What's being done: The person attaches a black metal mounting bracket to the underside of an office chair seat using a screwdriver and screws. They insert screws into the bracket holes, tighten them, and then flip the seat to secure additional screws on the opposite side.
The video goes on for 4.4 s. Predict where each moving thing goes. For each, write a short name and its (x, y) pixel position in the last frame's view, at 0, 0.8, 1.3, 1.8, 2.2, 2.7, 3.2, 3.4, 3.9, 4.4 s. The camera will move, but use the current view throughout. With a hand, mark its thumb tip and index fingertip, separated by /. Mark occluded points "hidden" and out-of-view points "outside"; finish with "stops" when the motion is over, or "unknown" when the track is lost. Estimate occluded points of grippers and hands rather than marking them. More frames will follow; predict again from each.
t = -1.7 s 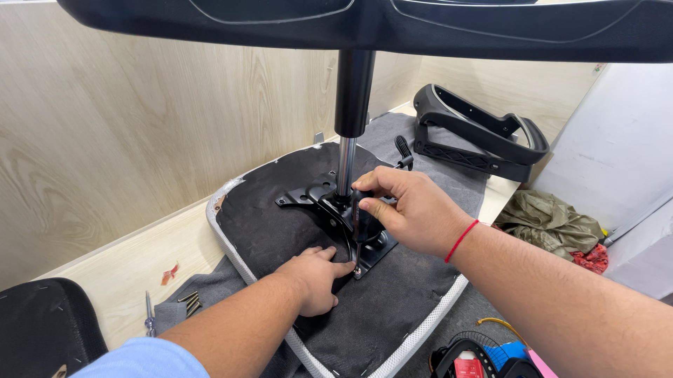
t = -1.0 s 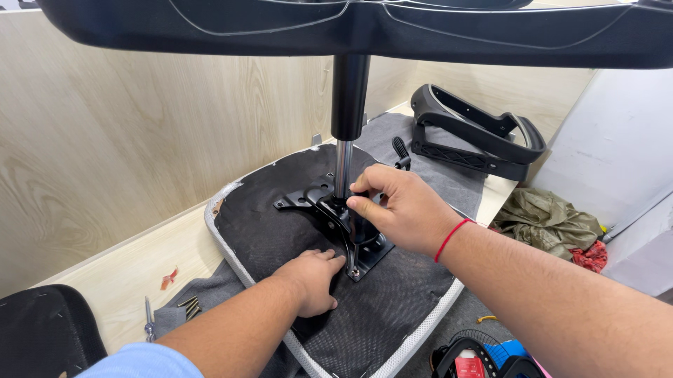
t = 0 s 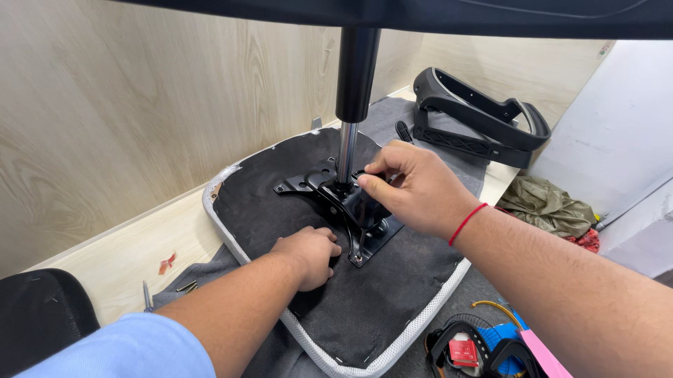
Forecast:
left hand: (329, 275)/(340, 253) (326, 286)/(341, 248) (326, 288)/(340, 250) (325, 288)/(342, 249) (323, 288)/(357, 254) (325, 288)/(358, 260) (324, 290)/(357, 263) unknown
right hand: (366, 183)/(369, 179) (364, 189)/(375, 179) (367, 185)/(375, 177) (365, 186)/(367, 180) (378, 176)/(377, 169) (367, 183)/(380, 171) (373, 190)/(385, 180) (358, 186)/(372, 175) (375, 182)/(371, 166) (365, 196)/(356, 182)

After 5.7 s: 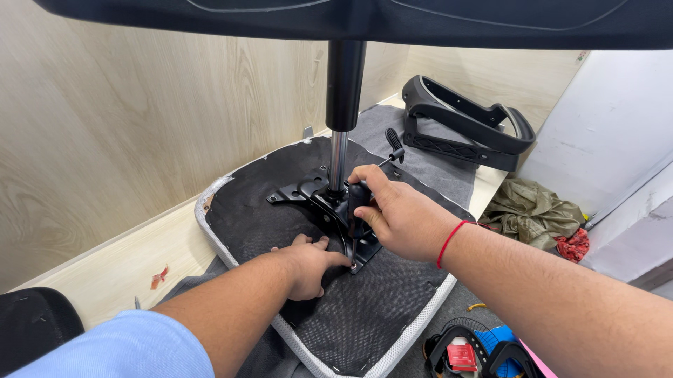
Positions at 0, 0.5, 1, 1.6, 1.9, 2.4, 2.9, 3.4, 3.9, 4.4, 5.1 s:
black-handled screwdriver: (356, 214) (361, 215) (356, 217) (357, 217) (357, 214) (366, 217) (367, 216) (369, 214) (367, 223) (360, 216) (412, 191)
right hand: (361, 213)/(357, 180) (362, 199)/(368, 186) (350, 200)/(359, 196) (345, 204)/(360, 196) (350, 194)/(355, 182) (359, 186)/(367, 177) (361, 203)/(374, 200) (372, 204)/(366, 191) (363, 206)/(362, 192) (348, 212)/(358, 210) (410, 189)/(419, 167)

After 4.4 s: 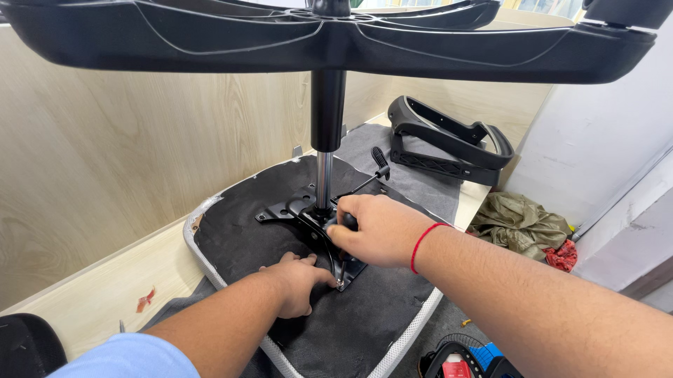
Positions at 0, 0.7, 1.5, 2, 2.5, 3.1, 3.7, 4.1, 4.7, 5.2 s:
black-handled screwdriver: (345, 236) (396, 210) (421, 201) (411, 196) (409, 200) (408, 205) (398, 208) stops
black five-legged chair base: (331, 41) (331, 41) (297, 33) (314, 39) (315, 47) stops
left hand: (306, 317)/(337, 287) (300, 306)/(307, 283) (323, 36)/(369, 43) (290, 78)/(346, 85) (372, 256)/(347, 209) (369, 256)/(349, 215) (361, 266)/(342, 223) (355, 265)/(340, 225) (366, 226)/(346, 226) (366, 213)/(350, 224)
right hand: (333, 232)/(343, 230) (394, 209)/(402, 187) (423, 194)/(423, 174) (415, 189)/(415, 166) (411, 191)/(411, 169) (403, 203)/(399, 181) (392, 197)/(383, 173) (399, 179)/(391, 170) (401, 182)/(400, 178) (399, 184)/(402, 184)

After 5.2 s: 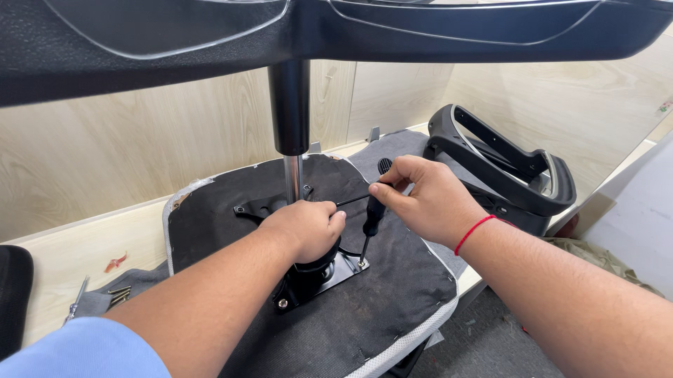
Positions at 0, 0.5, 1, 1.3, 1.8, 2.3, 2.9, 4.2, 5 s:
left hand: (342, 214)/(329, 222) (327, 203)/(330, 216) (319, 207)/(326, 217) (331, 232)/(330, 217) (336, 253)/(325, 212) (347, 256)/(327, 219) (335, 262)/(331, 224) (329, 270)/(333, 222) (348, 243)/(343, 239)
right hand: (375, 189)/(382, 191) (379, 189)/(377, 184) (384, 196)/(384, 186) (389, 196)/(381, 180) (379, 196)/(373, 182) (367, 204)/(372, 189) (386, 195)/(377, 181) (387, 205)/(383, 188) (390, 206)/(387, 189)

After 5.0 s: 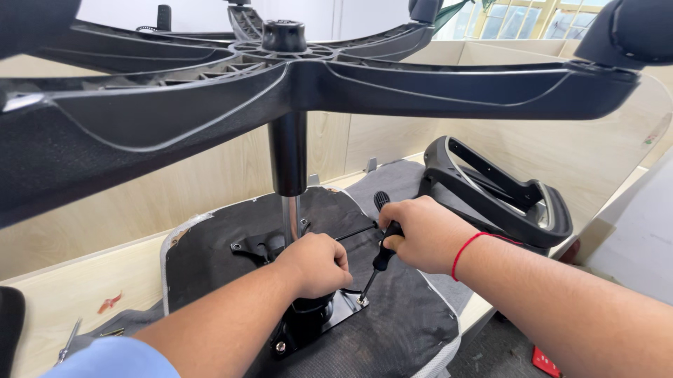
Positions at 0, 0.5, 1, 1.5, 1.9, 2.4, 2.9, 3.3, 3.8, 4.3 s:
black-handled screwdriver: (383, 255) (365, 245) stops
left hand: (346, 282)/(341, 277) (378, 260)/(368, 240) (382, 259)/(361, 229) (377, 262)/(363, 238) (381, 258)/(369, 234) (384, 259)/(361, 242) (384, 261)/(362, 240) (384, 258)/(363, 242) (378, 254)/(365, 235) (377, 263)/(362, 247)
right hand: (387, 244)/(384, 226) (375, 237)/(364, 227) (371, 231)/(352, 218) (370, 235)/(356, 227) (370, 229)/(359, 219) (373, 232)/(358, 223) (372, 227)/(361, 221) (364, 234)/(358, 230) (362, 232)/(357, 225) (360, 236)/(352, 228)

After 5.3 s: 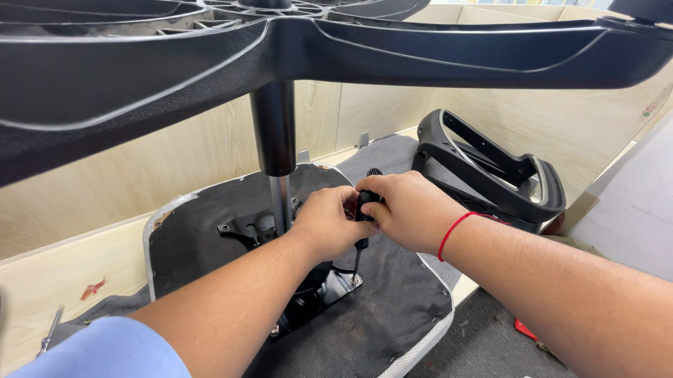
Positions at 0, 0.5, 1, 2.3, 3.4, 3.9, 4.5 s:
black-handled screwdriver: (363, 226) (361, 227) (358, 237) (368, 231) (390, 235) (379, 233) (368, 208)
black five-legged chair base: (269, 45) (269, 45) (269, 45) (269, 45) (269, 45) (269, 45) (280, 33)
left hand: (377, 230)/(364, 212) (380, 237)/(361, 214) (375, 241)/(364, 216) (345, 247)/(339, 244) (351, 246)/(345, 248) (347, 247)/(341, 243) (221, 73)/(262, 104)
right hand: (365, 207)/(358, 194) (362, 207)/(362, 204) (350, 214)/(365, 203) (361, 221)/(373, 213) (394, 219)/(387, 213) (380, 214)/(375, 210) (375, 212)/(383, 188)

